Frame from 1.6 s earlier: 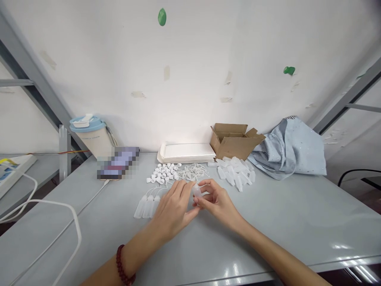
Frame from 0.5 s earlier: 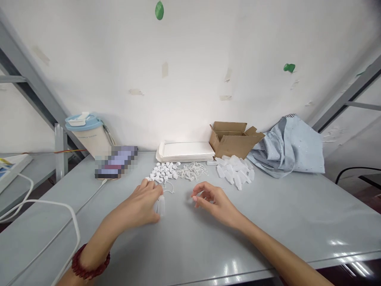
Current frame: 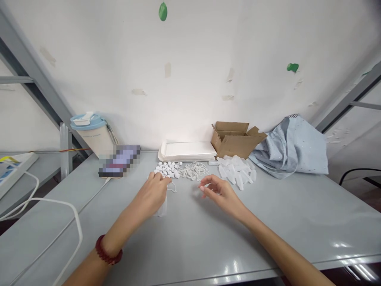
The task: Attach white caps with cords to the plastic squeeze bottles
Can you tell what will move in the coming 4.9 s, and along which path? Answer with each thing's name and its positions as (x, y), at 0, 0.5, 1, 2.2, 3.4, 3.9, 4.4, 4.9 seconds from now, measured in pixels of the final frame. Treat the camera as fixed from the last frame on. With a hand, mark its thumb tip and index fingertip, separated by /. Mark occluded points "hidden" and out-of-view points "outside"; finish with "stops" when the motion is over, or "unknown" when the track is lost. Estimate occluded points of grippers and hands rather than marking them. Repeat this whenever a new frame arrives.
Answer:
translucent plastic squeeze bottle: hidden hidden hidden (218, 171) (196, 191) (195, 192) (187, 198) (177, 206)
white cap with cord: hidden hidden (172, 171) hidden (189, 184) (192, 184) (186, 189) hidden
left hand: (163, 184)/(172, 185) (162, 187)/(173, 188) (167, 176)/(177, 168) (174, 199)/(171, 211) (191, 185)/(191, 184) (192, 188)/(192, 186) (188, 203)/(192, 193) (174, 213)/(178, 202)
right hand: (201, 187)/(201, 186) (218, 170)/(219, 171) (231, 170)/(227, 169) (221, 178)/(217, 178) (197, 198)/(196, 187) (197, 196)/(190, 184) (192, 203)/(184, 191) (189, 221)/(176, 203)

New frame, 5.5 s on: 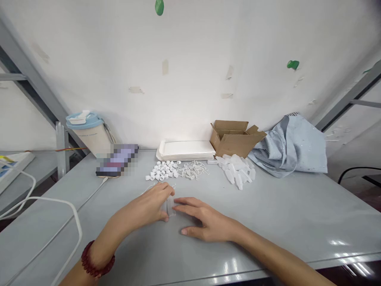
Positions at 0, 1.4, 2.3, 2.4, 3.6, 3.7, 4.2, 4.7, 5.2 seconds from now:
translucent plastic squeeze bottle: hidden hidden hidden hidden (206, 170) (203, 175) (193, 183) (193, 187) (194, 188)
white cap with cord: hidden hidden hidden hidden (178, 171) (180, 172) (186, 178) (190, 181) (191, 181)
left hand: (165, 215)/(173, 200) (178, 211)/(180, 197) (183, 197)/(185, 188) (188, 188)/(191, 184) (180, 172)/(178, 171) (183, 175)/(181, 174) (188, 180)/(186, 178) (188, 183)/(192, 181) (191, 187)/(195, 189)
right hand: (184, 237)/(171, 209) (198, 195)/(193, 195) (207, 181)/(203, 181) (215, 174)/(210, 173) (211, 173)/(210, 171) (207, 177)/(208, 175) (199, 189)/(204, 189) (195, 195)/(193, 175) (195, 195)/(190, 179)

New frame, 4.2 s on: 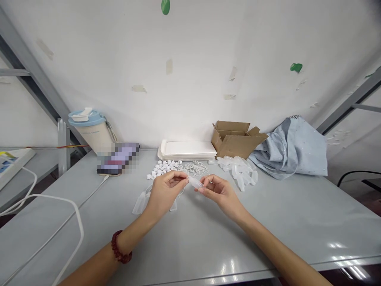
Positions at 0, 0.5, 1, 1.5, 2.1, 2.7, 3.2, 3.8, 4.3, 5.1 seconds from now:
translucent plastic squeeze bottle: (195, 183) (195, 187) (197, 188) (205, 182) (204, 187) (204, 186) (201, 187) (198, 190) (200, 188) (180, 203)
white cap with cord: (188, 178) (192, 181) (193, 182) (201, 173) (198, 178) (199, 179) (198, 178) (196, 182) (198, 180) hidden
left hand: (190, 180)/(188, 178) (190, 183)/(194, 181) (193, 187)/(197, 189) (184, 185)/(184, 190) (192, 168)/(195, 175) (180, 171)/(182, 173) (199, 196)/(204, 185) (197, 196)/(202, 183) (196, 195)/(200, 183) (180, 210)/(184, 196)
right hand: (201, 189)/(206, 189) (197, 195)/(195, 175) (196, 195)/(191, 179) (205, 183)/(199, 173) (206, 188)/(197, 180) (205, 186)/(197, 179) (201, 188)/(197, 179) (198, 189)/(195, 183) (200, 189)/(199, 182) (212, 175)/(210, 178)

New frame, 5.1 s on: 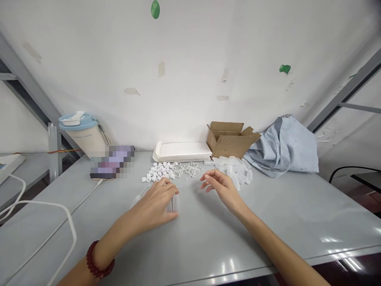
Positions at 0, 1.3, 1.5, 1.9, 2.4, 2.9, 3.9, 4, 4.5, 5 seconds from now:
translucent plastic squeeze bottle: hidden hidden hidden hidden (220, 162) (202, 181) (198, 189) (198, 190) (196, 194) (198, 190)
white cap with cord: hidden hidden hidden (181, 161) (173, 174) (185, 184) (189, 189) stops
left hand: (175, 212)/(179, 197) (168, 171)/(170, 173) (171, 168)/(171, 176) (181, 161)/(181, 165) (174, 174)/(174, 177) (183, 185)/(185, 189) (190, 187)/(192, 190) (190, 188)/(191, 192) (189, 186)/(186, 199) (188, 184)/(189, 199)
right hand: (206, 175)/(204, 179) (231, 168)/(227, 166) (230, 168)/(226, 166) (223, 169)/(217, 163) (223, 166)/(214, 165) (204, 183)/(201, 179) (198, 191)/(195, 188) (198, 192)/(195, 189) (194, 199)/(187, 189) (195, 196)/(187, 185)

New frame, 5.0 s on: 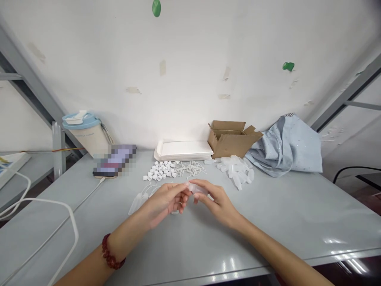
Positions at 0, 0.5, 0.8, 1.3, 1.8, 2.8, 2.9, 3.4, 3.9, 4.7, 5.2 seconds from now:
translucent plastic squeeze bottle: (198, 189) (202, 190) (200, 192) (199, 195) (188, 197) (181, 204) stops
white cap with cord: (189, 186) (196, 181) (197, 182) (196, 184) (185, 187) hidden hidden (181, 194) stops
left hand: (188, 182)/(190, 197) (195, 195)/(197, 183) (198, 199)/(200, 183) (199, 203)/(201, 185) (188, 204)/(190, 191) (179, 211)/(187, 195) (179, 212)/(187, 196) (185, 208)/(186, 193) (179, 180)/(181, 176) (174, 175)/(175, 160) (175, 180)/(178, 162)
right hand: (196, 195)/(188, 184) (203, 183)/(193, 182) (203, 183)/(192, 183) (201, 184)/(189, 184) (195, 187)/(193, 194) (199, 185)/(197, 190) (199, 185)/(197, 190) (206, 177)/(204, 183) (236, 164)/(231, 160) (232, 164)/(228, 158) (233, 163)/(228, 161)

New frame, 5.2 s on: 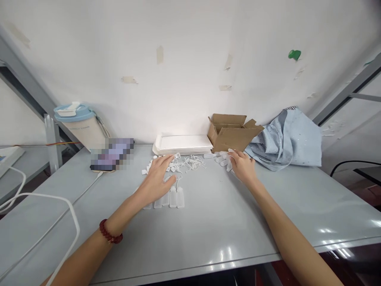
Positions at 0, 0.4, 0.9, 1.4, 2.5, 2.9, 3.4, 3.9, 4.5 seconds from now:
translucent plastic squeeze bottle: hidden (233, 157) (200, 179) (199, 181) (199, 186) (195, 190) (189, 197) (187, 199) (185, 198)
white cap with cord: hidden (178, 168) (187, 177) (189, 180) (197, 175) (194, 180) (189, 187) hidden hidden
left hand: (175, 174)/(177, 156) (178, 168)/(178, 169) (187, 177)/(185, 178) (185, 180)/(188, 181) (198, 193)/(200, 175) (194, 193)/(199, 180) (189, 202)/(192, 191) (187, 203)/(190, 193) (185, 203)/(188, 195)
right hand: (233, 158)/(228, 155) (230, 155)/(230, 158) (197, 185)/(196, 173) (196, 187)/(193, 174) (200, 176)/(190, 179) (196, 181)/(186, 181) (192, 191)/(187, 190) stops

